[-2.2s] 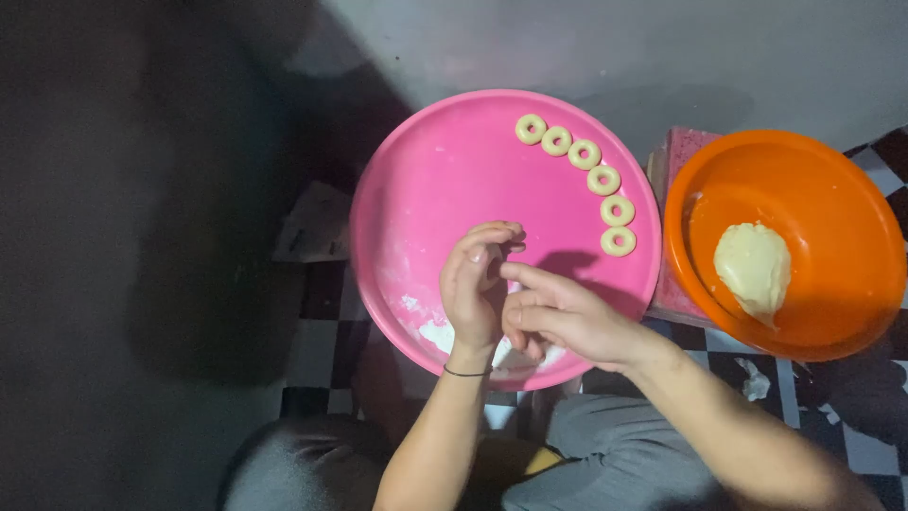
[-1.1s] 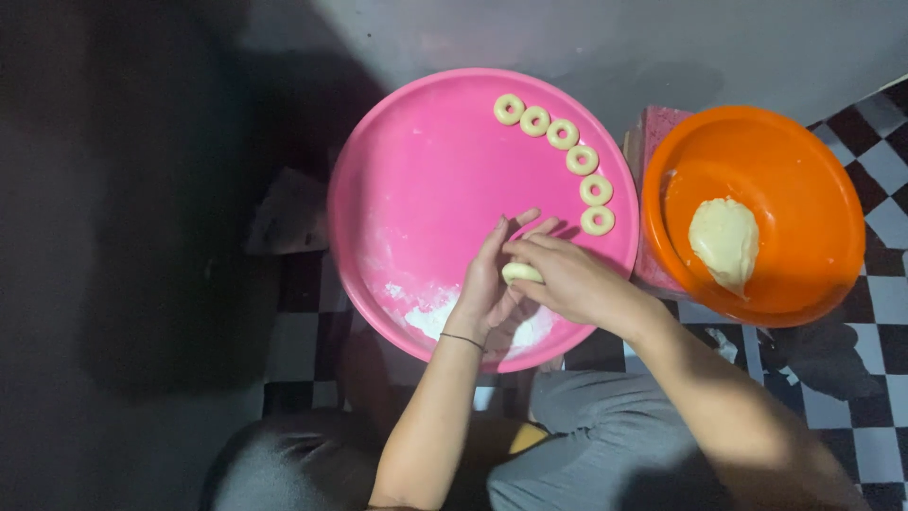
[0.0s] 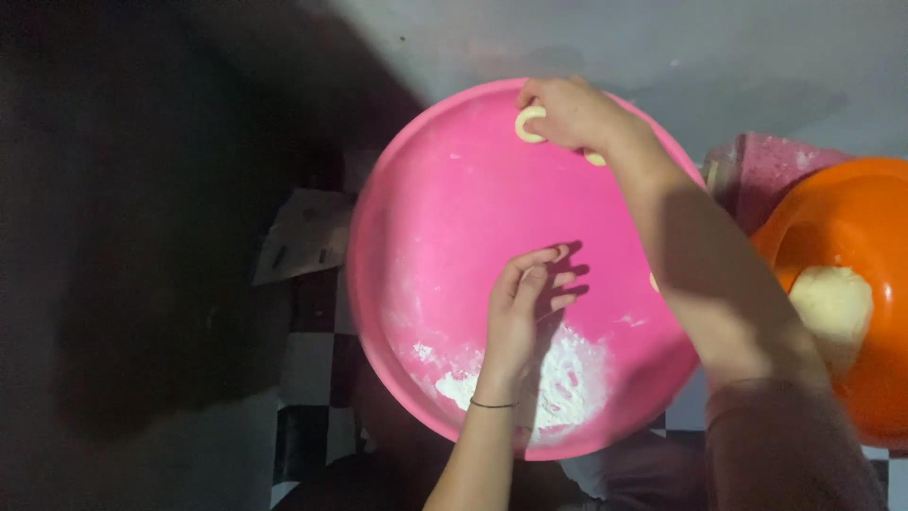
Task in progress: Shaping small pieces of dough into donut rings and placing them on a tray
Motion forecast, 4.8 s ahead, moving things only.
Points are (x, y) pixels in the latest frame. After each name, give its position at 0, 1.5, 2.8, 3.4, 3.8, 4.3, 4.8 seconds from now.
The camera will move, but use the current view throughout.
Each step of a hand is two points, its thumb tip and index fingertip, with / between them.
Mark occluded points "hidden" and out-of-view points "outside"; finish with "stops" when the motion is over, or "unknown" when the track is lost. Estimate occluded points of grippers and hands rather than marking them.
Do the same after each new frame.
large dough lump: (830, 318) (830, 318) (854, 313) (823, 290) (877, 337) (874, 370) (829, 329)
left hand: (544, 266)/(556, 255) (460, 273)/(514, 230) (805, 419)/(767, 359) (811, 424)/(768, 359) (857, 366)/(875, 291) (890, 363)/(857, 305) (817, 298)/(831, 286)
right hand: (534, 124)/(522, 109) (464, 405)/(455, 335) (855, 339)/(844, 323) (844, 299)/(854, 279) (868, 336)/(857, 306) outside outside

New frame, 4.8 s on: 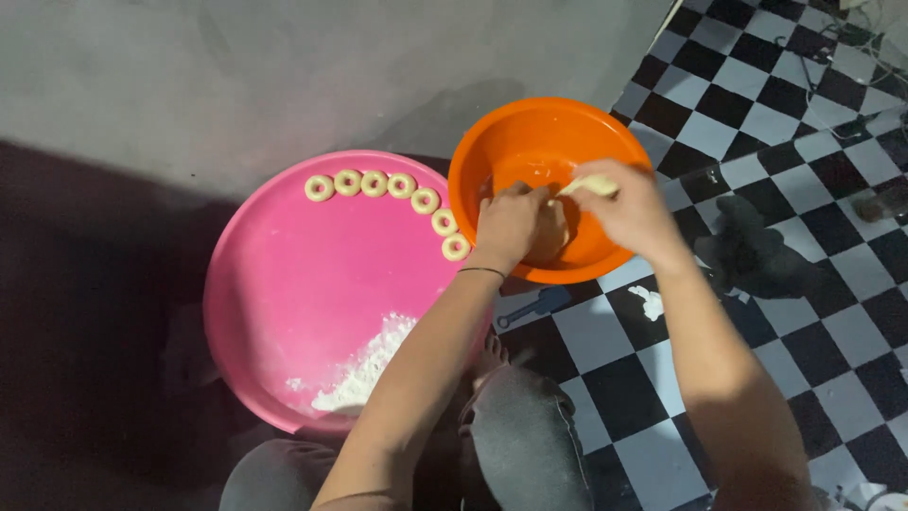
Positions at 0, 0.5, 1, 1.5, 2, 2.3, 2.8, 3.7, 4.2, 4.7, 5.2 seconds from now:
large dough lump: (550, 227) (537, 222) (525, 217) stops
small dough piece: (594, 185) hidden hidden hidden (278, 262) (309, 254) (300, 260) (280, 254) (273, 262) (272, 261) (269, 298)
left hand: (539, 210)/(551, 200) (499, 152)/(529, 156) (302, 144)/(370, 109) (304, 246)/(332, 223) (233, 250)/(262, 218) (280, 253)/(292, 236) (306, 257)/(300, 243) (280, 256)/(290, 238) (281, 257)/(295, 242) (289, 247)/(295, 244) (249, 263)/(266, 272)
right hand: (575, 195)/(572, 166) (519, 230)/(505, 163) (274, 187)/(250, 125) (279, 240)/(271, 196) (300, 252)/(288, 231) (306, 263)/(295, 245) (309, 265)/(292, 236) (288, 254)/(266, 235) (288, 260)/(250, 246) (315, 241)/(295, 232) (494, 218)/(499, 180)

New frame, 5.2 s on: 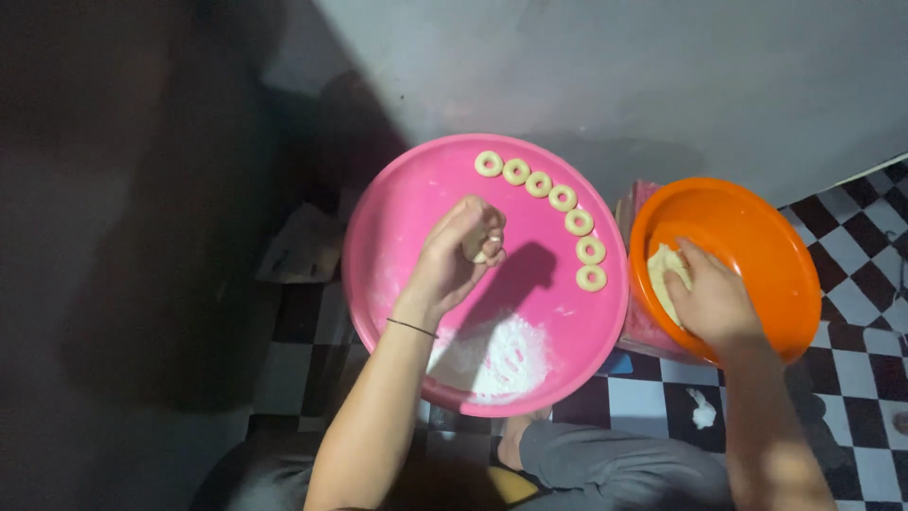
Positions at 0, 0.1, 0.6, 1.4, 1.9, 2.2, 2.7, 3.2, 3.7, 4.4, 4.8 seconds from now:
small dough piece: (478, 248) (477, 245) (471, 229) (466, 226) (472, 226) (472, 234) (492, 242) (512, 250) (547, 204) (512, 233) (516, 240)
left hand: (482, 210)/(485, 224) (475, 183)/(477, 230) (465, 184)/(487, 184) (488, 193)/(496, 159) (450, 179)/(492, 157) (474, 201)/(455, 157) (398, 216)/(443, 188) (529, 252)/(528, 230) (551, 207)/(553, 157) (505, 239)/(500, 217) (500, 235)/(501, 221)
right hand: (670, 270)/(681, 238) (639, 249)/(637, 211) (532, 169)/(514, 149) (527, 208)/(517, 147) (477, 229)/(471, 216) (498, 242)/(479, 211) (414, 284)/(429, 223) (530, 203)/(570, 168) (591, 154)/(584, 121) (530, 241)/(528, 216) (548, 234)/(536, 212)

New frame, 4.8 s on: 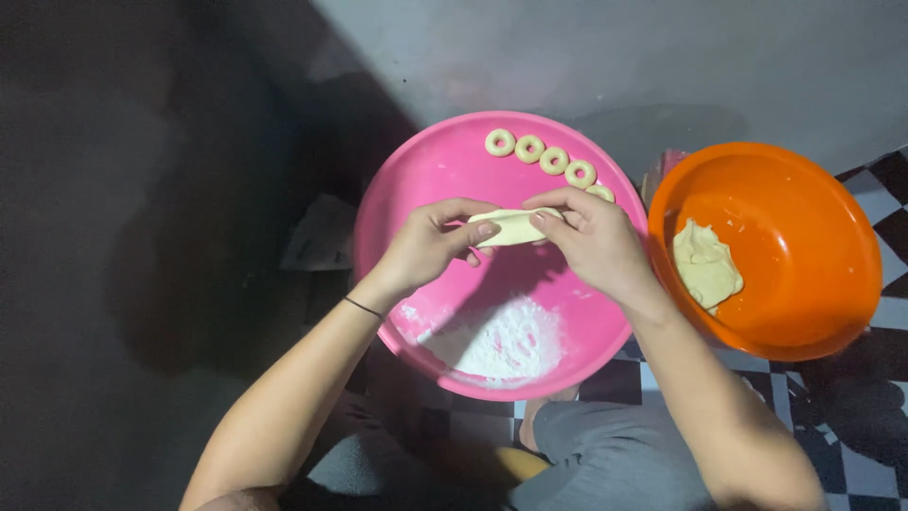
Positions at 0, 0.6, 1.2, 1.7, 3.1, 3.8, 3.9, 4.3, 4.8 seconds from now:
small dough piece: (511, 227) (517, 233) (508, 231) (504, 215) (493, 226) (494, 226) (497, 240) (496, 218) (500, 214)
left hand: (492, 223)/(496, 208) (491, 230)/(500, 239) (492, 239)/(495, 228) (463, 220)/(461, 210) (468, 222)/(470, 197) (488, 217)/(476, 185) (486, 213)/(489, 208) (495, 220)/(498, 208) (501, 221)/(496, 202)
right hand: (543, 219)/(530, 197) (529, 247)/(517, 213) (512, 247)/(510, 233) (545, 222)/(552, 204) (536, 240)/(532, 230) (497, 244)/(495, 214) (493, 250)/(499, 223) (500, 234)/(502, 189) (505, 240)/(504, 191)

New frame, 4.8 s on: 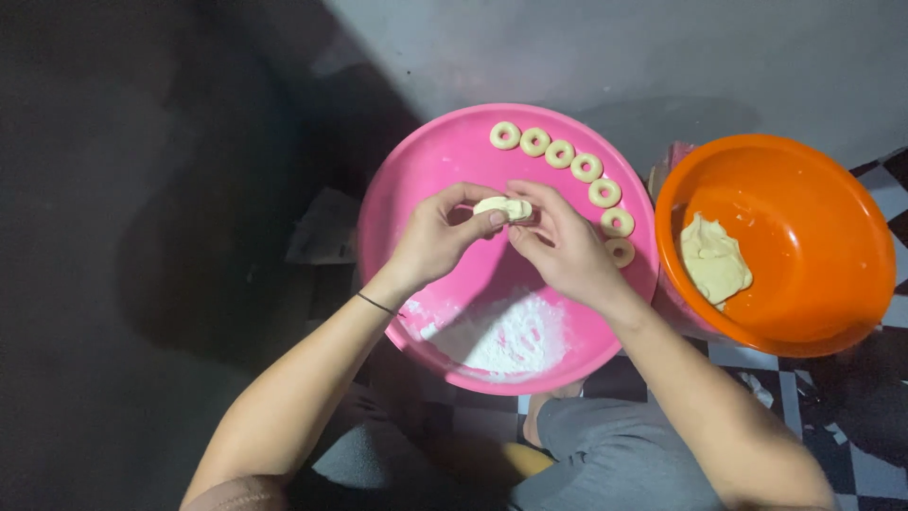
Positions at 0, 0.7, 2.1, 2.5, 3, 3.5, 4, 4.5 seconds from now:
small dough piece: (504, 210) (504, 205) (501, 227) (515, 231) (509, 234) (534, 204) (524, 222) (508, 213)
left hand: (505, 217)/(500, 197) (464, 189)/(468, 177) (500, 230)/(503, 215) (478, 222)/(488, 213) (484, 203)/(497, 197) (508, 251)/(528, 227) (514, 232)/(510, 211) (508, 222)/(491, 193)
right hand: (509, 236)/(509, 186) (547, 210)/(546, 196) (515, 241)/(509, 216) (557, 241)/(553, 222) (519, 258)/(512, 242) (526, 234)/(541, 191) (536, 234)/(539, 193) (524, 224)/(531, 177)

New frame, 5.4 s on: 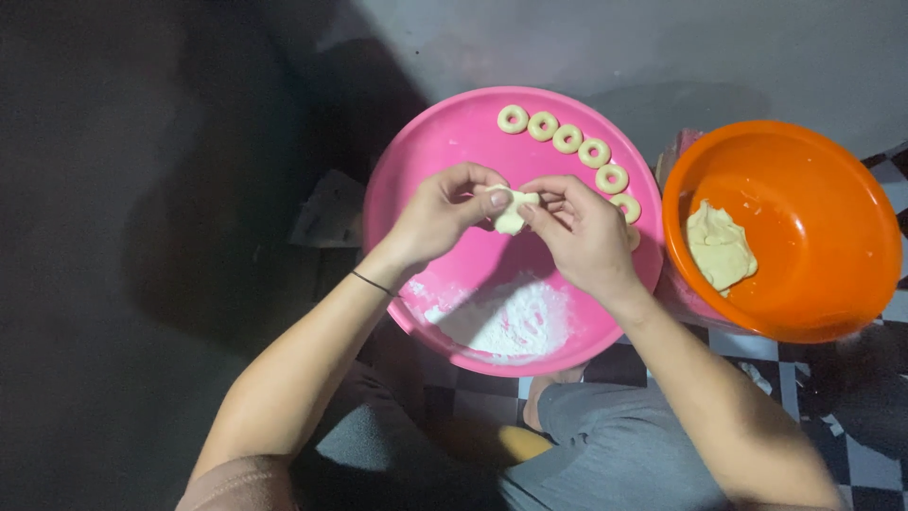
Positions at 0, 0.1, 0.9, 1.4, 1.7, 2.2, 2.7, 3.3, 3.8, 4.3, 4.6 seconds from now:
small dough piece: (509, 207) (510, 200) (513, 206) (510, 201) (530, 193) (458, 168) hidden hidden hidden (505, 201) hidden
left hand: (507, 195)/(506, 184) (495, 182)/(494, 167) (523, 215)/(521, 191) (512, 215)/(513, 196) (507, 217)/(526, 193) (445, 131)/(484, 153) (447, 131)/(527, 103) (494, 151)/(545, 163) (461, 141)/(515, 112) (452, 111)/(531, 96) (414, 119)/(507, 90)
right hand: (524, 211)/(526, 183) (533, 205)/(534, 181) (518, 218)/(523, 184) (525, 222)/(520, 181) (553, 189)/(548, 164) (493, 225)/(460, 201) (416, 268)/(429, 176) (509, 152)/(534, 90) (475, 173)/(494, 100) (468, 208)/(488, 119) (435, 245)/(428, 206)

